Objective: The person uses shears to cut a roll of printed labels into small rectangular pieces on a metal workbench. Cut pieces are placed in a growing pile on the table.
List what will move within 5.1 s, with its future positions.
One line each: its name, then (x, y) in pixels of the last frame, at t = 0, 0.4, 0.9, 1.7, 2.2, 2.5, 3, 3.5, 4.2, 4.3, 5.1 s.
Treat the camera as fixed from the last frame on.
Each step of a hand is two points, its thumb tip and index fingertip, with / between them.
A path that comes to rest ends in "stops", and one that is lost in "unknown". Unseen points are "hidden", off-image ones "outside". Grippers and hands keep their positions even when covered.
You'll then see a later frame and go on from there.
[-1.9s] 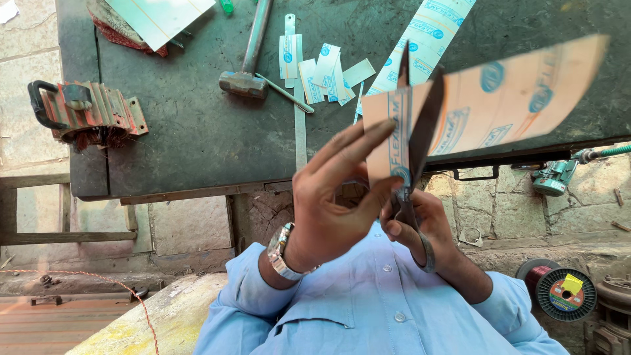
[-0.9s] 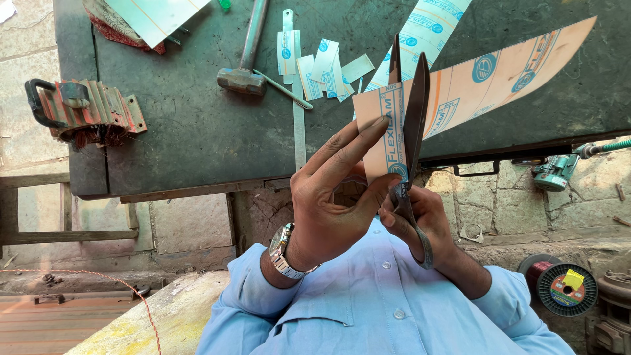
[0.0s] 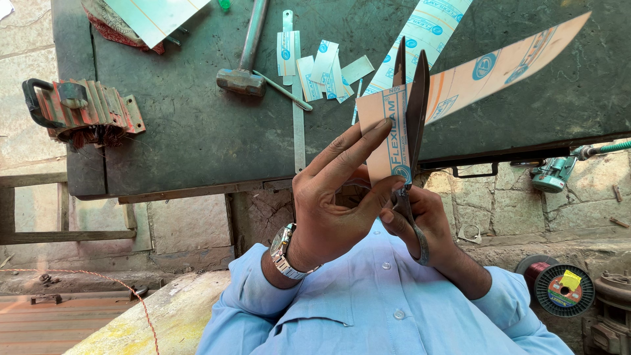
large metal shears: (406, 176) (407, 175) (408, 175) (410, 166) (405, 127) (419, 128) (449, 152) (459, 167) (390, 181) (376, 181) (356, 174)
wide printed label sheet: (473, 86) (473, 83) (477, 86) (480, 72) (430, 27) (430, 27) (395, 46) (462, 6) (358, 89) (335, 88) (315, 79)
small label piece with blue logo: hidden hidden hidden hidden (389, 86) (326, 42) (291, 57) stops
left hand: (396, 181)/(382, 125) (395, 182)/(383, 126) (395, 183)/(383, 127) (397, 170)/(390, 110) (391, 120)/(383, 63) (339, 65)/(305, 22) (388, 103)/(387, 63) (366, 58)/(377, 43) (342, 150)/(317, 123) (330, 149)/(307, 123) (302, 146)/(288, 116)
right hand: (384, 215)/(390, 216) (382, 214)/(389, 215) (381, 215)/(389, 215) (383, 205)/(391, 210) (384, 162)/(390, 176) (402, 153)/(408, 171) (432, 174)/(437, 191) (447, 196)/(449, 210) (407, 241)/(397, 218) (391, 241)/(382, 219) (350, 238)/(352, 215)

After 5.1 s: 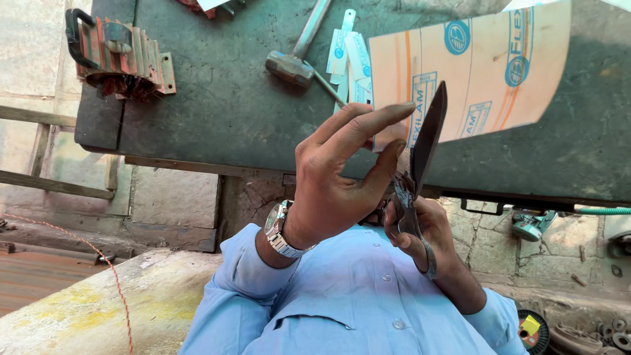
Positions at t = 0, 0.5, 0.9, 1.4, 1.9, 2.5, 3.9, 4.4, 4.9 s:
large metal shears: (410, 182) (429, 184) (430, 188) (432, 191) (429, 188) (430, 188) (460, 181) stops
wide printed label sheet: (466, 79) (513, 80) (528, 83) (531, 83) (522, 83) (521, 87) (542, 79) (519, 98) (537, 81)
left hand: (394, 142)/(404, 108) (433, 148)/(435, 115) (438, 152)/(438, 122) (439, 153)/(438, 123) (437, 151)/(436, 124) (440, 154)/(437, 125) outside outside (409, 307)/(388, 279)
right hand: (396, 242)/(391, 221) (416, 250)/(406, 224) (420, 255)/(409, 226) (421, 258)/(408, 228) (419, 255)/(409, 229) (412, 242)/(412, 231) (435, 235)/(431, 223) (434, 238)/(428, 223) (432, 233)/(428, 220)

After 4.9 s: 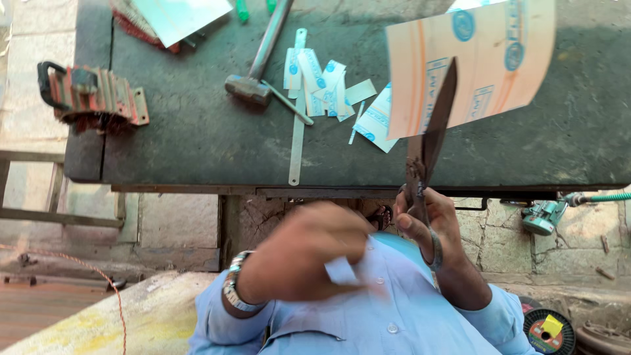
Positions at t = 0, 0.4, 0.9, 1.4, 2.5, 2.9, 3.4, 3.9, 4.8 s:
large metal shears: (421, 170) (419, 177) (421, 176) (419, 174) (411, 182) stops
wide printed label sheet: (470, 69) (474, 71) (471, 77) (461, 76) (461, 66) (454, 69) (452, 71) (456, 72) (465, 76)
left hand: (371, 292)/(350, 267) (368, 194)/(363, 139) (286, 260)/(284, 260) (280, 265)/(282, 265) (388, 141)/(375, 98) (383, 144)/(371, 104) (384, 146)/(369, 107) (387, 149)/(369, 108) (392, 154)/(376, 111)
right hand: (399, 222)/(401, 212) (397, 231)/(403, 221) (398, 228)/(403, 219) (396, 226)/(402, 218) (392, 235)/(396, 222) (390, 233)/(397, 224) (387, 231)/(393, 226) stops

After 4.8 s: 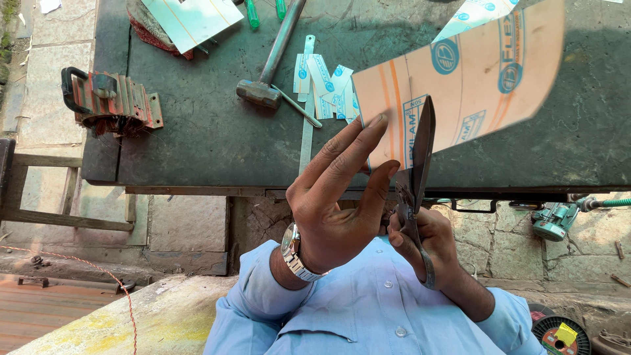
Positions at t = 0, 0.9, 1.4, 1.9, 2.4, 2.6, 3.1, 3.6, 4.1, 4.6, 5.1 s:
wide printed label sheet: (459, 89) (487, 112) (477, 109) (471, 108) (469, 109) (470, 109) (471, 110) (480, 114) (484, 130) (479, 125) (479, 122)
left hand: (392, 164)/(375, 124) (403, 179)/(396, 139) (401, 181)/(394, 141) (399, 182)/(391, 137) (400, 184)/(389, 140) (401, 183)/(392, 140) (401, 184)/(392, 140) (399, 183)/(393, 141) (400, 193)/(405, 145) (404, 193)/(404, 142) (407, 193)/(405, 143)
right hand: (390, 236)/(399, 237) (400, 249)/(395, 237) (398, 246)/(399, 232) (394, 240)/(399, 234) (392, 239)/(395, 235) (392, 239)/(394, 236) (390, 236)/(395, 236) (392, 238)/(399, 237) (394, 233)/(400, 229) (391, 231)/(394, 225) (390, 230)/(392, 225)

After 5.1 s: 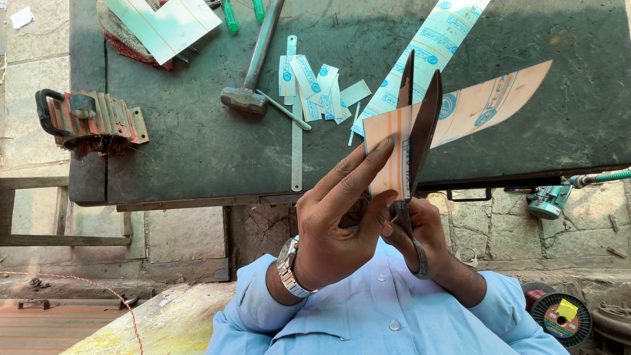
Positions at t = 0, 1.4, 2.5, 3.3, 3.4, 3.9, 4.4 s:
large metal shears: (409, 185) (411, 179) (380, 147) (398, 159) (398, 161) (398, 180) (389, 179)
wide printed label sheet: (456, 118) (454, 125) (400, 93) (364, 111) (369, 111) (355, 87) (377, 77)
small label piece with orange stripes: hidden hidden (361, 130) (300, 74) stops
left hand: (391, 194)/(383, 146) (393, 201)/(388, 153) (363, 158)/(359, 113) (360, 142)/(343, 115) (364, 139)/(351, 116) (340, 113)/(335, 93) (353, 141)/(334, 101)
right hand: (381, 229)/(383, 223) (386, 224)/(376, 207) (369, 175)/(371, 185) (391, 179)/(399, 193) (389, 180)/(398, 195) (389, 209)/(391, 212) (385, 226)/(377, 206)

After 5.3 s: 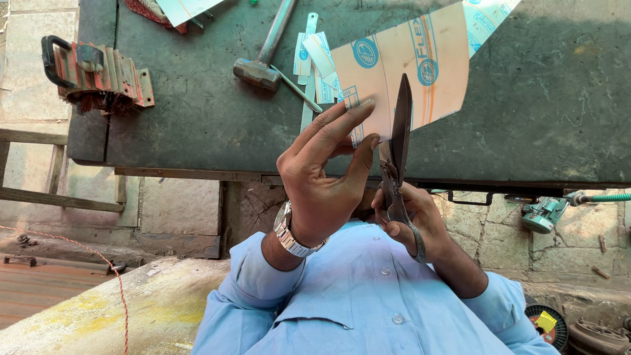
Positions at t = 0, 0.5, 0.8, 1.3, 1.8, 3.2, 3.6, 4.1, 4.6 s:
large metal shears: (393, 173) (394, 175) (394, 175) (395, 176) (398, 176) (397, 173) (397, 173) (397, 171) (407, 167)
wide printed label sheet: (402, 74) (404, 77) (406, 77) (407, 78) (413, 79) (412, 80) (414, 80) (415, 78) (434, 96)
left hand: (375, 139)/(363, 104) (375, 141)/(364, 107) (376, 141)/(367, 107) (377, 143)/(368, 109) (378, 146)/(367, 103) (376, 144)/(364, 105) (378, 144)/(365, 106) (378, 145)/(365, 106) (392, 159)/(383, 111)
right hand: (389, 232)/(377, 207) (388, 232)/(378, 208) (389, 233)/(378, 207) (389, 233)/(379, 210) (391, 230)/(386, 214) (381, 218)/(386, 218) (379, 216)/(386, 218) (378, 215)/(386, 218) (380, 214)/(386, 208)

